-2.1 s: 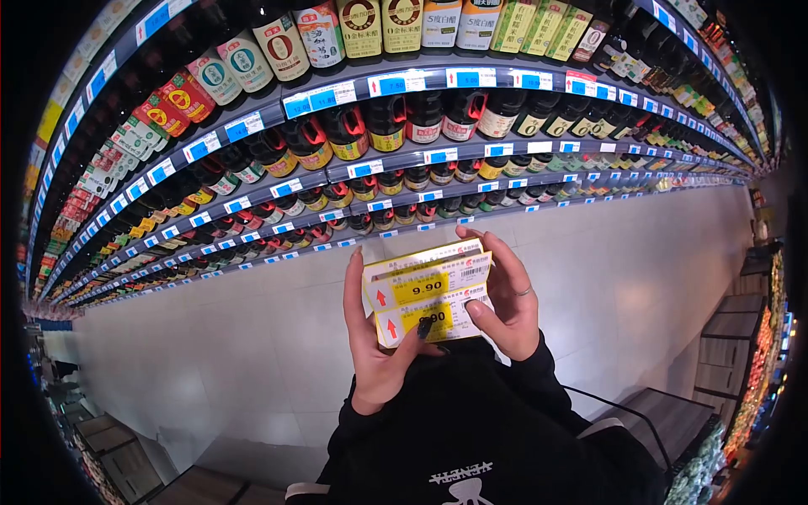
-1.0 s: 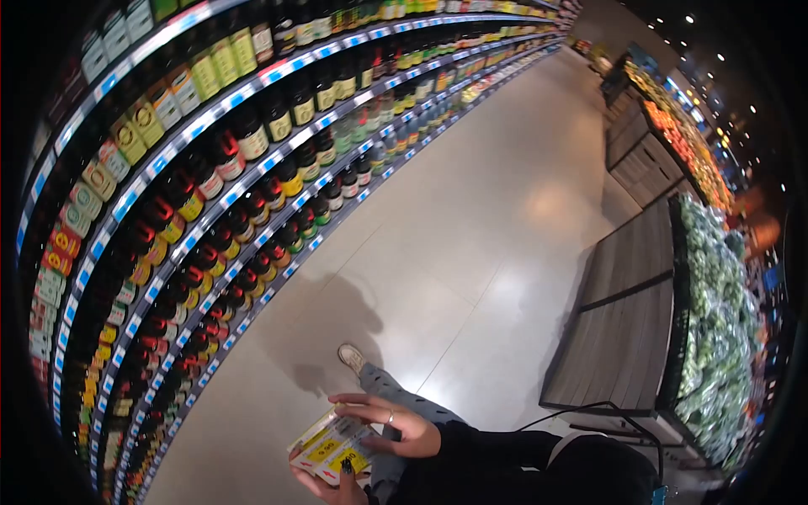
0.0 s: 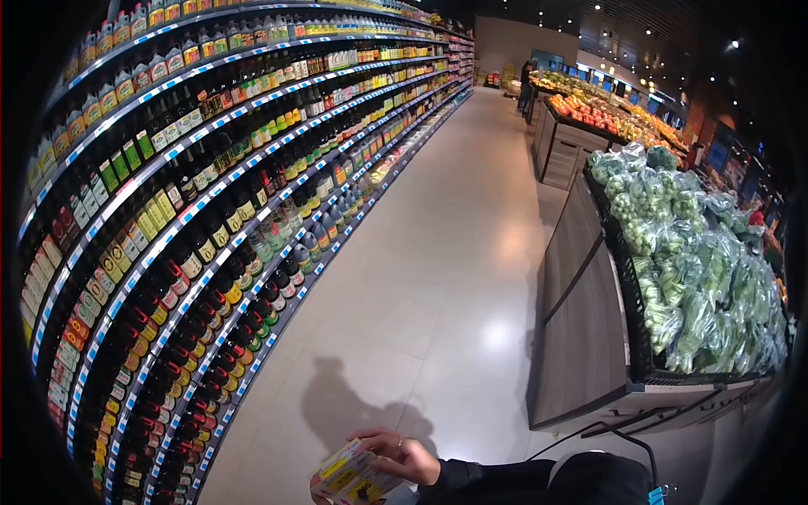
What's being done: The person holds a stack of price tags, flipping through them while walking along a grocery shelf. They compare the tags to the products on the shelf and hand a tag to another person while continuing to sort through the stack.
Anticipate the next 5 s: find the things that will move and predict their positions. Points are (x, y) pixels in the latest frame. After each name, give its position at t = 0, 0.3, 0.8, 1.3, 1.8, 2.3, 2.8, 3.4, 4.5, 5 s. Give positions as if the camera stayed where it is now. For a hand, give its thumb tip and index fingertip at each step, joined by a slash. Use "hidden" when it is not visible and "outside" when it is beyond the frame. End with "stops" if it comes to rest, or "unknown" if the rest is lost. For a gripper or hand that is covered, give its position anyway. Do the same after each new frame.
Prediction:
stack of yellow and white price tags: (355, 477) (393, 490) (408, 501) outside (445, 499) (472, 362) (512, 229) (509, 161) (488, 106) (478, 94)
left hand: (362, 496)/(322, 477) outside/(358, 498) outside outside outside (468, 385)/(444, 367) (508, 244)/(501, 231) (508, 170)/(501, 164) (486, 110)/(483, 107) (477, 96)/(473, 95)
right hand: (371, 462)/(358, 449) (410, 472)/(400, 465) (441, 487)/(433, 479) (453, 498)/(448, 497) (469, 474)/(465, 475) (493, 341)/(489, 337) (528, 222)/(528, 220) (518, 154)/(519, 156) (494, 105)/(492, 103) (484, 92)/(482, 93)

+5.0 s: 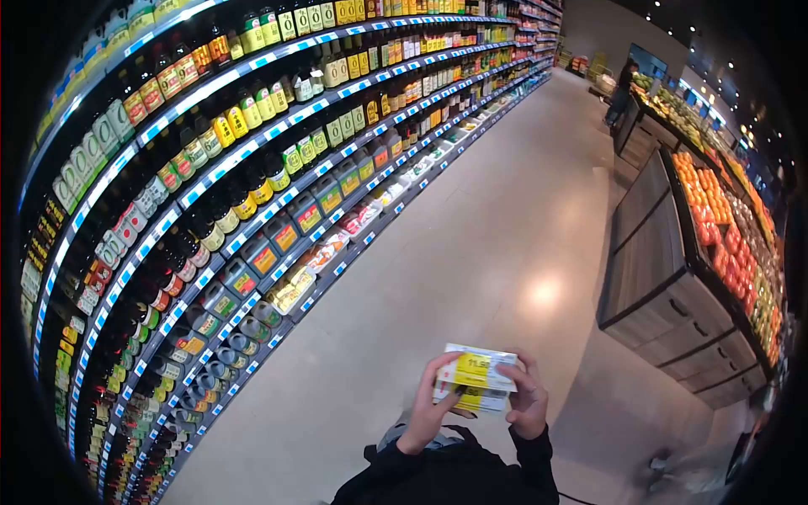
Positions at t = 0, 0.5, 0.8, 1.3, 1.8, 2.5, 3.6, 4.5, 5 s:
stack of yellow and white price tags: (476, 377) (552, 195) (549, 147) (545, 109) (520, 91) (516, 86) (491, 76) (444, 65) (442, 65)
left hand: (458, 393)/(453, 358) (546, 199)/(543, 189) (543, 148)/(539, 145) (540, 109)/(536, 109) (517, 92)/(512, 93) (513, 89)/(508, 90) (490, 80)/(478, 81) (439, 64)/(437, 69) (437, 66)/(434, 69)
right hand: (501, 418)/(502, 371) (566, 201)/(565, 194) (559, 146)/(555, 144) (553, 109)/(550, 108) (526, 88)/(523, 87) (521, 79)/(516, 83) (503, 77)/(491, 69) (451, 65)/(446, 64) (444, 61)/(441, 63)

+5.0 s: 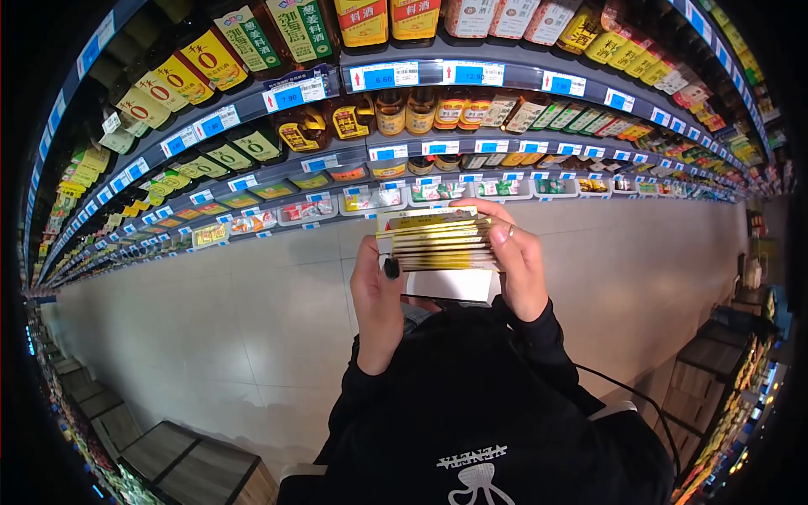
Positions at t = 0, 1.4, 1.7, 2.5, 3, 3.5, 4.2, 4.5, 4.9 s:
stack of yellow and white price tags: (438, 252) (463, 257) (464, 259) (469, 263) (469, 262) (470, 259) (456, 251) (461, 254) (462, 258)
left hand: (394, 255)/(397, 234) (432, 291)/(408, 235) (438, 291)/(411, 239) (441, 307)/(410, 236) (439, 308)/(409, 237) (438, 304)/(409, 234) (422, 273)/(400, 235) (431, 287)/(414, 249) (453, 317)/(421, 273)
right hand: (477, 238)/(462, 227) (506, 250)/(487, 217) (502, 282)/(489, 223) (505, 223)/(488, 217) (505, 224)/(489, 220) (507, 224)/(492, 217) (493, 256)/(488, 220) (502, 273)/(493, 248) (516, 313)/(505, 275)

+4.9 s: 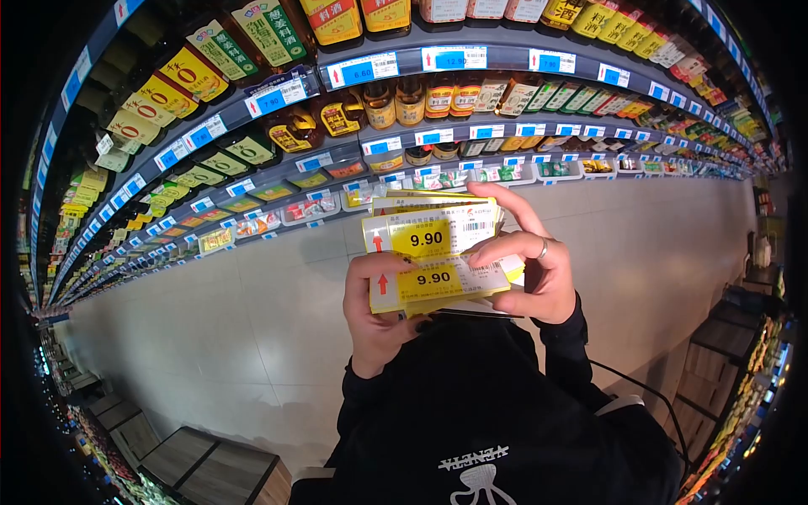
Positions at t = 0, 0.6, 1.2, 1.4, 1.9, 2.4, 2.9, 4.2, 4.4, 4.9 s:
stack of yellow and white price tags: (438, 252) (435, 260) (433, 261) (439, 260) (443, 262) (444, 257) (448, 253) (368, 272) (369, 280) (372, 281)
small bunch of 9.90 and 8.90 price tags: hidden hidden hidden hidden hidden hidden hidden (438, 279) (443, 262) (452, 257)
left hand: (435, 314)/(398, 270) (414, 289)/(388, 240) (414, 286)/(376, 229) (421, 295)/(380, 234) (425, 301)/(384, 241) (429, 296)/(382, 225) (426, 287)/(382, 212) (375, 270)/(365, 256) (377, 273)/(364, 258) (389, 284)/(376, 270)
right hand: (497, 309)/(483, 269) (486, 268)/(468, 244) (476, 245)/(464, 230) (479, 223)/(470, 224) (478, 231)/(483, 212) (479, 230)/(498, 146) (485, 226)/(476, 162) (483, 287)/(475, 274) (485, 273)/(477, 262) (494, 267)/(487, 257)

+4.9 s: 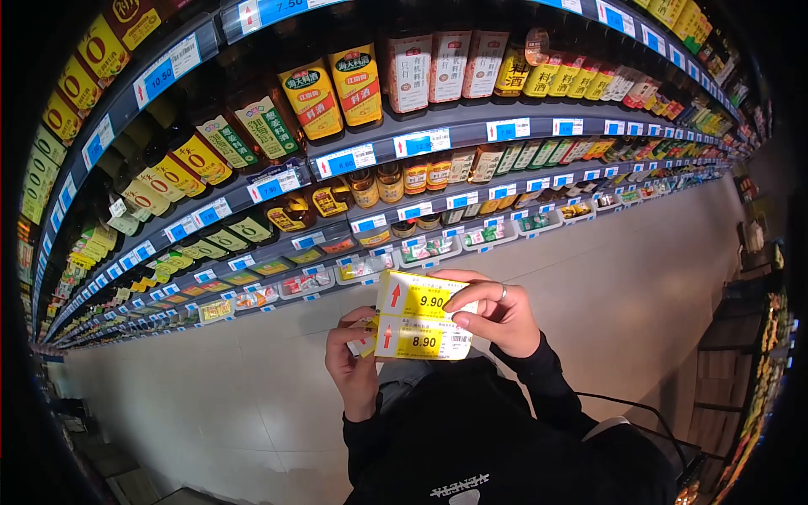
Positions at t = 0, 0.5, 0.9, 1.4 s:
stack of yellow and white price tags: (365, 341) (384, 300) (385, 296) (417, 318)
small bunch of 9.90 and 8.90 price tags: (424, 317) (423, 343) (447, 343) (467, 253)
left hand: (379, 342)/(367, 332) (356, 346)/(346, 343) (374, 320)/(355, 314) (417, 332)/(395, 302)
right hand: (459, 321)/(451, 313) (461, 339)/(452, 339) (480, 340)/(477, 345) (485, 278)/(486, 267)

